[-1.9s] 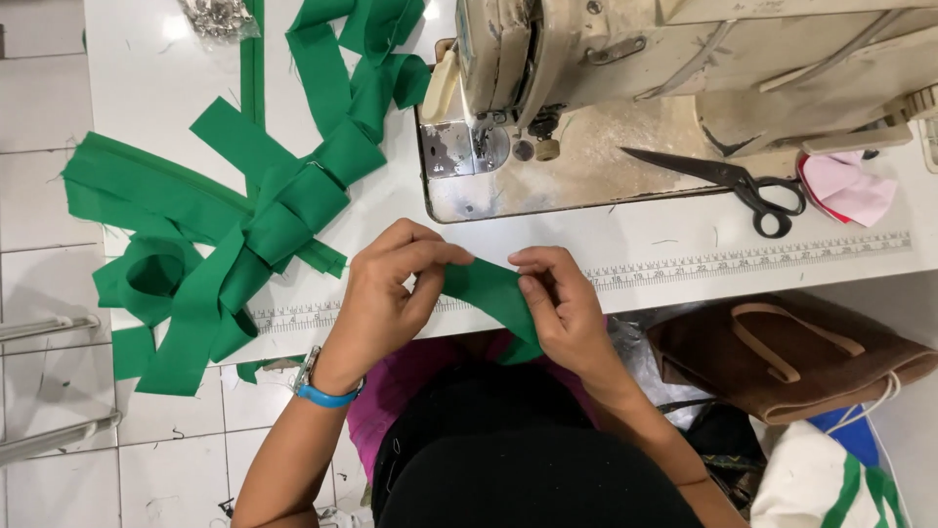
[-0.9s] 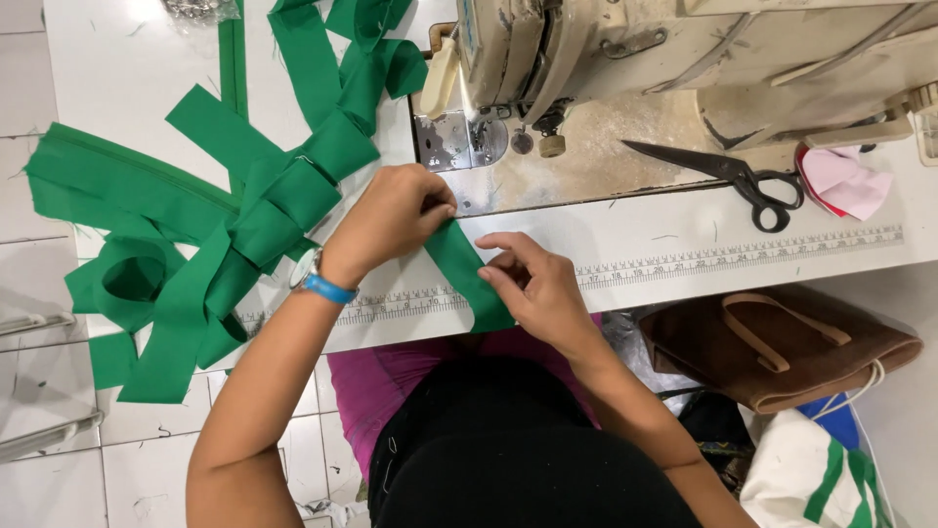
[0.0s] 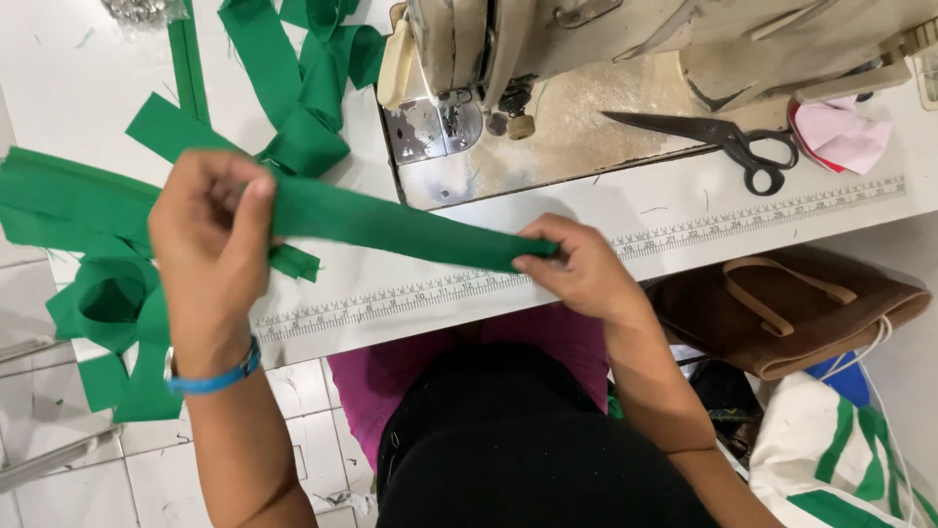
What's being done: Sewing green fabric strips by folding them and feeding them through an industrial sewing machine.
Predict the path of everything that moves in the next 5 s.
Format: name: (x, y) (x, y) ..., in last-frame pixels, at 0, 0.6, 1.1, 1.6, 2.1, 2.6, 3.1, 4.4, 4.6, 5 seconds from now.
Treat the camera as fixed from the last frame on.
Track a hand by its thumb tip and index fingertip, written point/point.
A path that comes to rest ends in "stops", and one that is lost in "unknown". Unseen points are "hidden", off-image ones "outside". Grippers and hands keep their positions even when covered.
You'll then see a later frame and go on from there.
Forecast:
folded green fabric strip: (393, 226) (514, 300) (495, 285) (501, 284) (485, 304) (466, 307) (451, 318) (479, 316) (494, 333) (490, 285)
left hand: (262, 174)/(260, 187) (467, 299)/(439, 242) (466, 254)/(464, 246) (463, 257)/(462, 246) (461, 266)/(467, 256) (429, 288)/(428, 250) (425, 269)/(425, 252) (412, 316)/(419, 305) (489, 309)/(494, 300) (431, 254)/(459, 246)
right hand: (515, 264)/(512, 253) (493, 271)/(492, 230) (502, 257)/(492, 224) (505, 241)/(500, 230) (517, 278)/(502, 285) (482, 292)/(475, 282) (446, 349)/(464, 268) (551, 290)/(541, 280) (494, 294)/(468, 264) (521, 267)/(513, 248)

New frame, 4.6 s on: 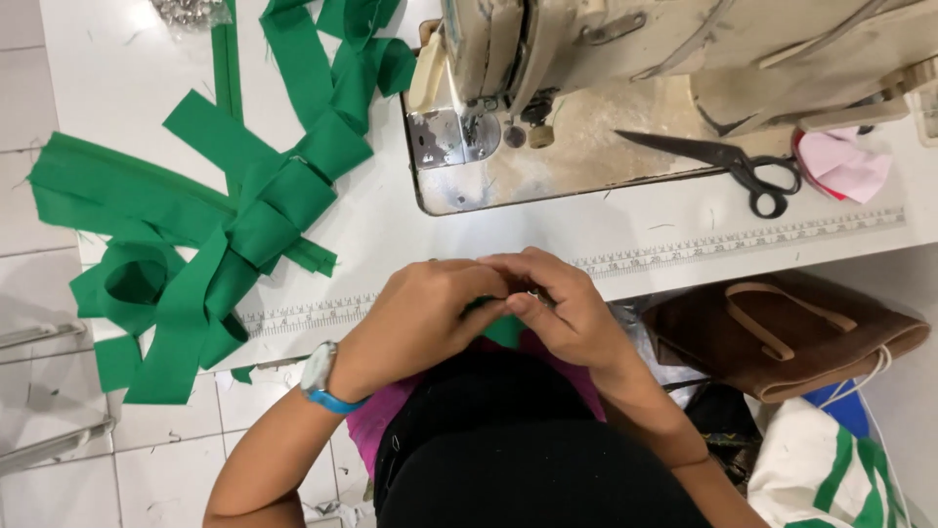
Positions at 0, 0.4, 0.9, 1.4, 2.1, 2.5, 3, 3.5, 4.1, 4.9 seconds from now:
folded green fabric strip: (504, 329) (502, 283) (506, 274) (464, 261) (461, 251) (468, 240) (479, 235) (478, 245) (478, 246) (470, 206)
left hand: (500, 307)/(505, 298) (449, 248)/(476, 241) (469, 250)/(484, 232) (440, 205)/(448, 196) (468, 176)/(467, 167) (478, 174)/(472, 160) (487, 171)/(475, 141) (488, 183)/(477, 142) (486, 179)/(479, 140) (490, 265)/(477, 269)
right hand: (507, 290)/(482, 261) (532, 269)/(525, 249) (525, 268)/(521, 244) (481, 272)/(474, 242) (513, 183)/(490, 170) (508, 155)/(467, 148) (507, 130)/(485, 133) (518, 131)/(488, 126) (520, 127)/(525, 150) (491, 208)/(470, 216)

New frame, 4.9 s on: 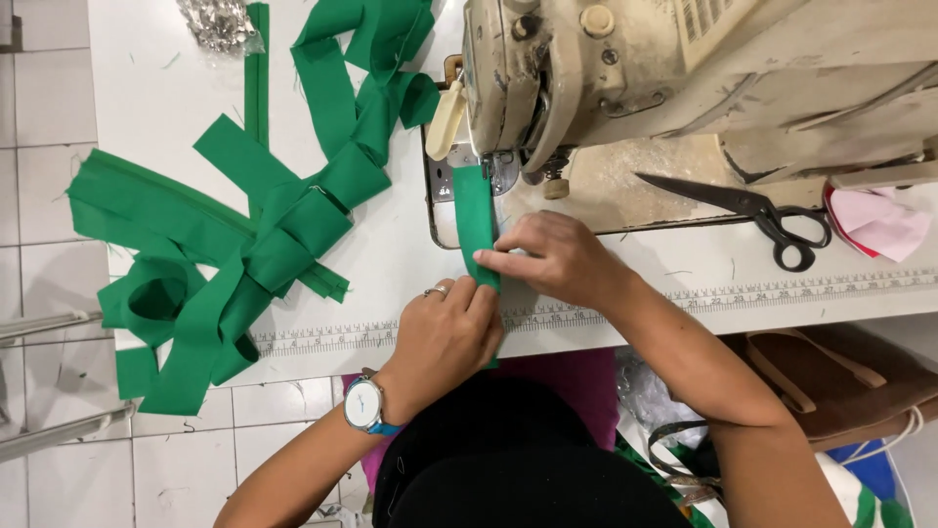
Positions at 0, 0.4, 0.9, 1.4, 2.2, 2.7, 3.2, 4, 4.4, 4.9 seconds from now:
folded green fabric strip: (478, 249) (482, 261) (484, 250) (477, 220) (452, 232) (466, 213) (468, 190) (464, 156) stops
left hand: (494, 308)/(481, 310) (510, 267)/(507, 232) (502, 249)/(500, 207) (511, 295)/(462, 260) (458, 295)/(425, 254) (461, 252)/(458, 227) (502, 269)/(498, 232) (501, 242)/(492, 202) (478, 214)/(486, 207) (476, 218)/(483, 213)
right hand: (498, 254)/(477, 260) (491, 272)/(501, 267) (486, 244)/(505, 246) (490, 207)/(488, 217) (473, 281)/(461, 282) (481, 286)/(482, 290) (491, 275)/(508, 286) (492, 225)/(491, 231) (490, 219)/(475, 212) (484, 217)/(479, 211)

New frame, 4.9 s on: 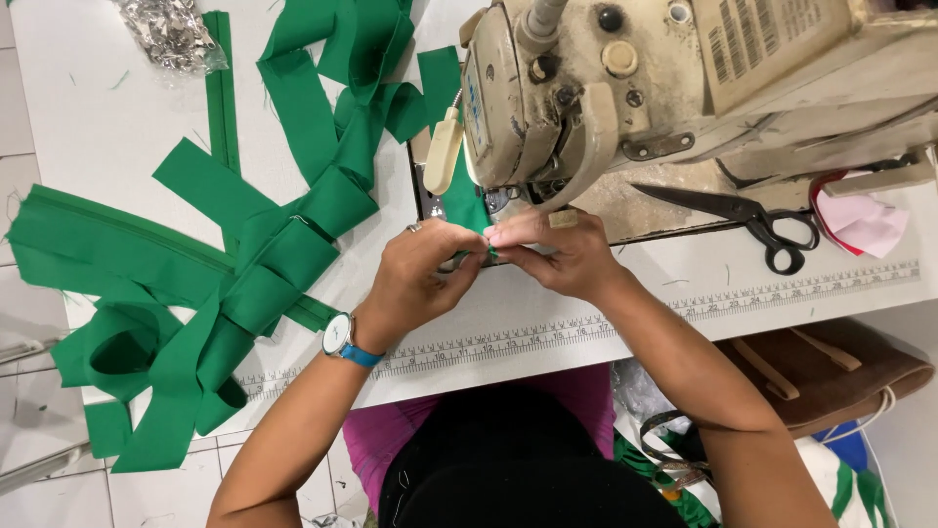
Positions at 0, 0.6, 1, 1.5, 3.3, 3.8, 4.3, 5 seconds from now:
folded green fabric strip: (462, 191) (467, 196) (465, 196) (441, 93) (418, 79) (419, 77) (418, 109) (418, 109)
chain of sewn green strips: (267, 282) (267, 282) (267, 282) (267, 282) (267, 282) (267, 282) (266, 264) (154, 253)
left hand: (480, 249)/(490, 246) (489, 255)/(491, 254) (488, 280)/(491, 282) (485, 267)/(494, 246) (466, 236)/(458, 197) (473, 228)/(458, 177) (188, 355)/(169, 348) outside
right hand: (490, 249)/(485, 244) (495, 251)/(496, 254) (491, 267)/(517, 283) (499, 247)/(494, 237) unknown

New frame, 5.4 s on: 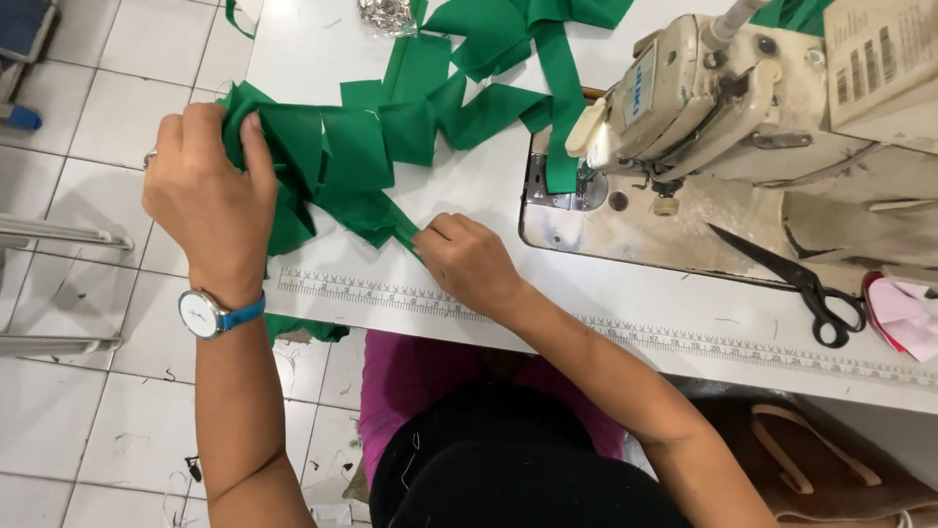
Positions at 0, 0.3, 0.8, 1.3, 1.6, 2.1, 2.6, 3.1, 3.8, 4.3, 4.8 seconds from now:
chain of sewn green strips: (349, 151) (354, 155) (460, 246) (479, 260) (485, 258) (478, 249) (478, 249) (486, 259) (494, 259) (495, 265) (505, 264)
black scissors: (802, 279) (802, 279) (802, 279) (791, 270) (789, 276) (732, 331) (619, 351) (579, 373) (587, 376) (558, 382) (592, 400)
left hand: (245, 118)/(225, 122) (257, 125)/(238, 128) (515, 348)/(507, 310) (449, 343)/(454, 332) (381, 233)/(363, 208) (421, 375)/(396, 365) (402, 351)/(399, 350) (490, 375)/(478, 375) (502, 360)/(491, 367) (462, 408)/(439, 385) (509, 397)/(521, 354)
right hand: (423, 237)/(429, 250) (441, 276)/(446, 260) (566, 291)/(557, 289) (768, 272)/(776, 240) (769, 271)/(763, 243) (705, 318)/(688, 293) (578, 359)/(563, 339) (534, 380)/(546, 360) (537, 370)/(538, 351) (511, 391)/(525, 370) (535, 397)/(535, 380)

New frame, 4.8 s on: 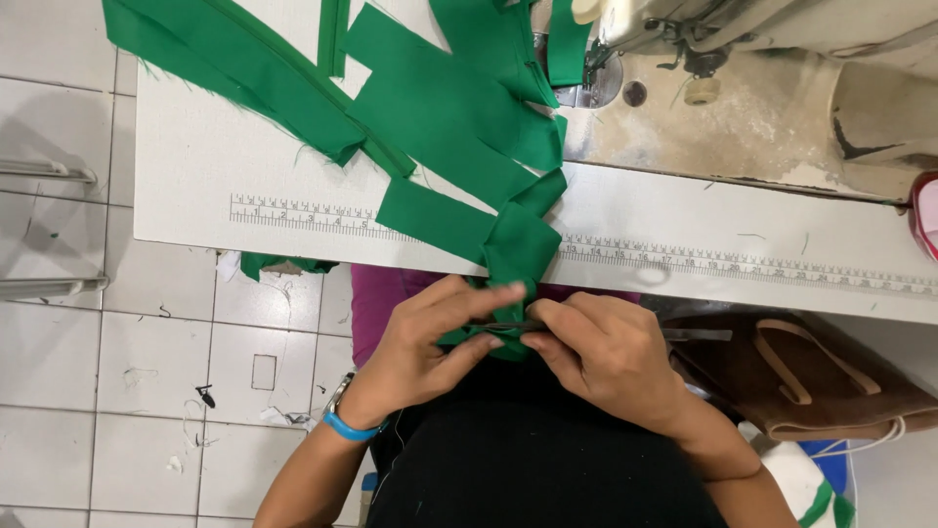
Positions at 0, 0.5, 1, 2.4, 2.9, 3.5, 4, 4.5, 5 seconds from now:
chain of sewn green strips: (491, 176) (489, 170) (488, 172) (476, 179) (475, 173) (479, 176) (477, 181) (473, 184) (478, 169)
black scissors: (594, 331) (598, 321) (595, 312) (604, 294) (591, 297) (614, 311) (605, 306) (581, 298) (644, 315)
left hand: (498, 333)/(511, 286) (509, 320)/(515, 311) (500, 309)/(508, 303) (478, 342)/(491, 335) (481, 340)/(494, 345) (524, 330)/(528, 335) (504, 330)/(518, 328) (468, 354)/(478, 354) outside
right hand: (528, 333)/(529, 312) (534, 333)/(536, 309) (529, 324)/(537, 304) (544, 307)/(563, 289) (532, 318)/(537, 295) (551, 330)/(552, 307) (556, 321)/(561, 301) (540, 313)/(538, 297) (586, 293)/(585, 288)

